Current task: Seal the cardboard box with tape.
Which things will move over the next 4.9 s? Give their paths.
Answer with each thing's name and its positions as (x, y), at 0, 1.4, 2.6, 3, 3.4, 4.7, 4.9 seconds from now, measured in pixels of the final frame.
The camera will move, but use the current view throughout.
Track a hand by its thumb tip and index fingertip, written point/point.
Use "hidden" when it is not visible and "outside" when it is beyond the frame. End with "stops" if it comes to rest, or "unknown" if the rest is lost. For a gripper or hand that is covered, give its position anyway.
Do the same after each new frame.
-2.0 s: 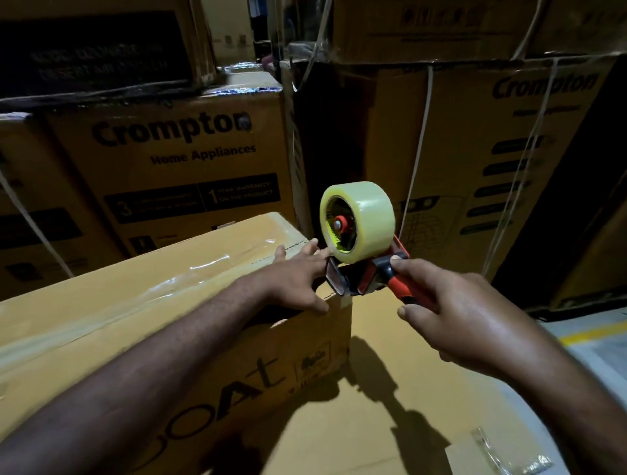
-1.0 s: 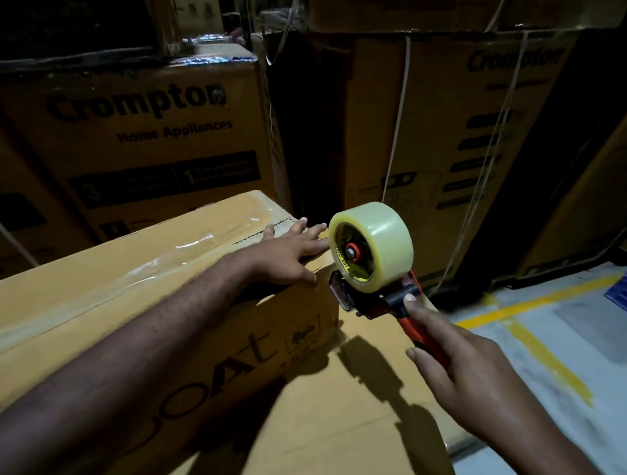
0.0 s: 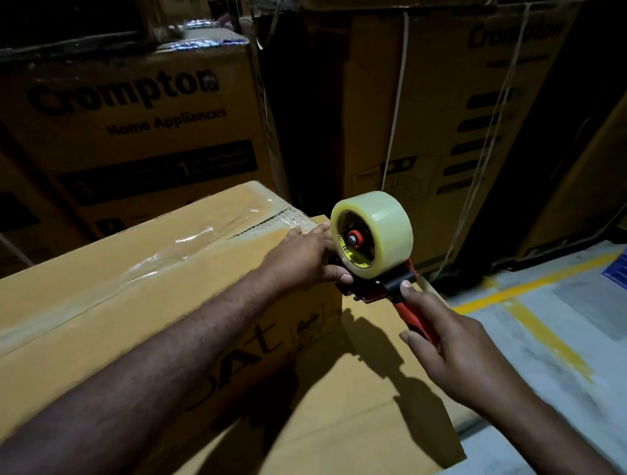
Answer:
red tape dispenser with tape roll: (377, 264) (327, 306) (306, 318) stops
brown boAt cardboard box: (171, 313) (80, 354) (97, 342) (105, 339) (128, 339) (104, 342) (94, 351)
left hand: (353, 277)/(353, 251) (283, 341)/(296, 313) (244, 253)/(224, 240) (264, 211)/(265, 208) (273, 216)/(268, 212) (282, 224)/(266, 203) (240, 239)/(236, 223)
right hand: (402, 333)/(398, 283) (322, 334)/(326, 317) (249, 265)/(259, 239) (246, 238)/(258, 212) (255, 244)/(270, 235) (279, 340)/(285, 294) (274, 276)/(280, 233)

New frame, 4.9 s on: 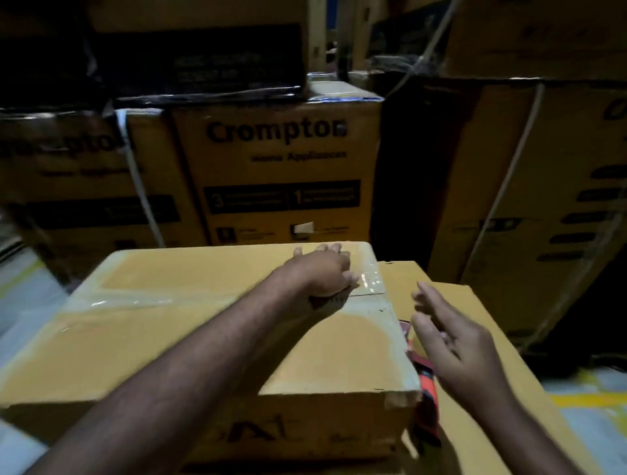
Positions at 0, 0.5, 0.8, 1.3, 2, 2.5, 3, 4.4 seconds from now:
brown boAt cardboard box: (220, 343) (256, 339) (241, 333) (231, 333) (224, 333) (219, 337) (195, 338) (175, 353)
left hand: (357, 272)/(349, 255) (103, 307)/(98, 311) (74, 299)/(68, 317) (77, 296)/(55, 310) (68, 305)/(69, 329) (83, 304)/(83, 325) (46, 337)/(63, 350) outside/(3, 380)
right hand: (422, 319)/(417, 277) (172, 315)/(188, 310) (121, 326)/(131, 320) (150, 323)/(149, 321) (150, 309)/(142, 313) (149, 314)/(141, 313) (50, 327)/(26, 331) (77, 284)/(95, 286)

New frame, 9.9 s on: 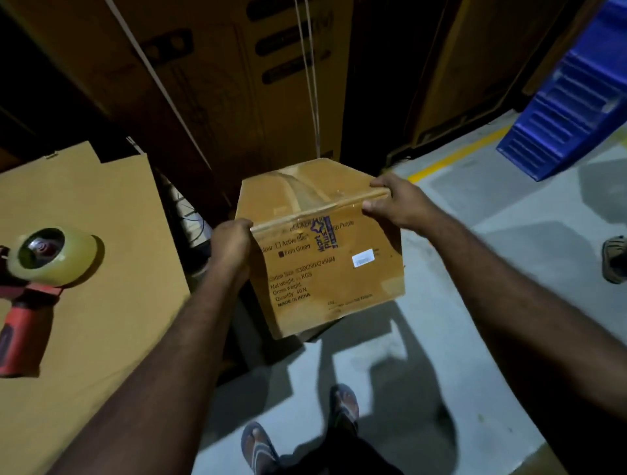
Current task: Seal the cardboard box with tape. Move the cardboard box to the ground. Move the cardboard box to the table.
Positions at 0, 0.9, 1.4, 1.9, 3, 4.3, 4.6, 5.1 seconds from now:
brown boAt cardboard box: (321, 245) (288, 236) (126, 311) stops
left hand: (248, 223)/(257, 224) (293, 300)/(266, 299) (219, 343)/(218, 311) outside outside unknown
right hand: (360, 204)/(371, 184) (350, 280)/(346, 272) (218, 300)/(211, 308) outside outside unknown

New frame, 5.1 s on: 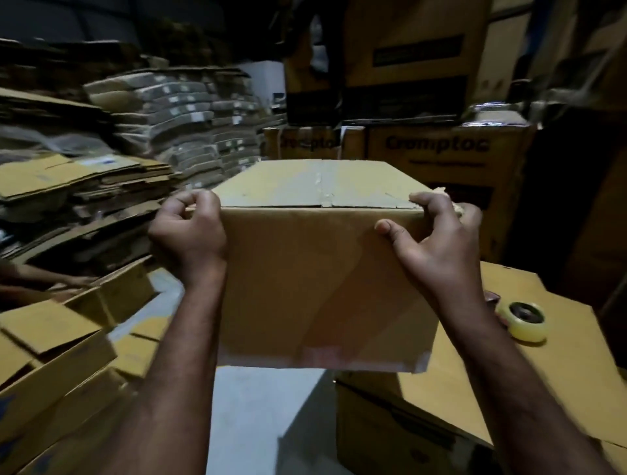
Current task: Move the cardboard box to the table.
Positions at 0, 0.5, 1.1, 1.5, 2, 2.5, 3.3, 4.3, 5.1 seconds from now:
red tape dispenser with tape roll: (514, 318) (514, 318) (514, 318) (514, 318) (515, 314) (551, 227) (462, 160) (435, 164) (431, 185)
plain pale cardboard box: (325, 264) (399, 270) (394, 260) (391, 259) (398, 248) (403, 252) (403, 252) (403, 252) (422, 263)
left hand: (201, 194)/(208, 191) (326, 221)/(332, 218) (434, 250)/(429, 239) (456, 280)/(479, 252) (454, 269)/(477, 242) (462, 213)/(468, 221) (428, 170)/(430, 176) (410, 175)/(411, 176) (414, 184)/(419, 184)
right hand: (382, 222)/(412, 194) (444, 253)/(471, 241) (431, 269)/(458, 254) (500, 277)/(497, 271) (485, 314)/(483, 325) (525, 233)/(528, 237) (444, 193)/(456, 189) (413, 186)/(430, 174) (413, 200)/(427, 189)

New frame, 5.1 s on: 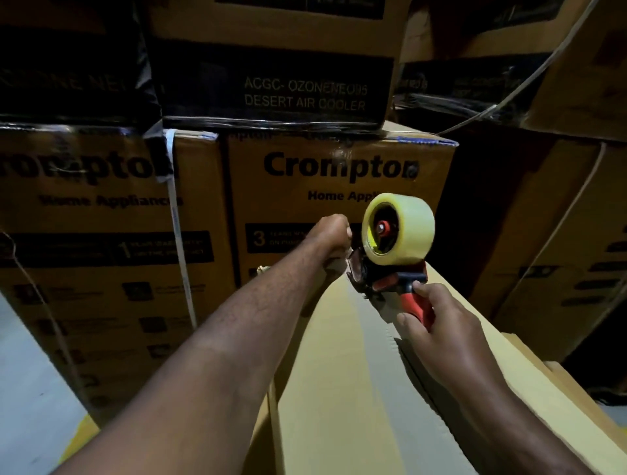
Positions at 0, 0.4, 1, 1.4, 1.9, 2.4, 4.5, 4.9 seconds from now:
red tape dispenser with tape roll: (394, 257) (389, 254) (381, 257) (379, 259) (402, 291) (407, 302) outside (558, 472)
plain pale cardboard box: (392, 382) (390, 375) (385, 372) (385, 383) (399, 396) (394, 403) outside outside
left hand: (339, 242)/(345, 240) (346, 242)/(350, 247) (344, 244)/(343, 247) (342, 262)/(342, 270) (360, 256)/(345, 267) (376, 291)/(376, 264) (483, 418)/(454, 366) outside/(428, 438)
right hand: (400, 311)/(413, 281) (394, 312)/(407, 281) (389, 309)/(400, 278) (387, 307)/(400, 265) (418, 354)/(428, 294) (427, 370)/(432, 309) outside outside

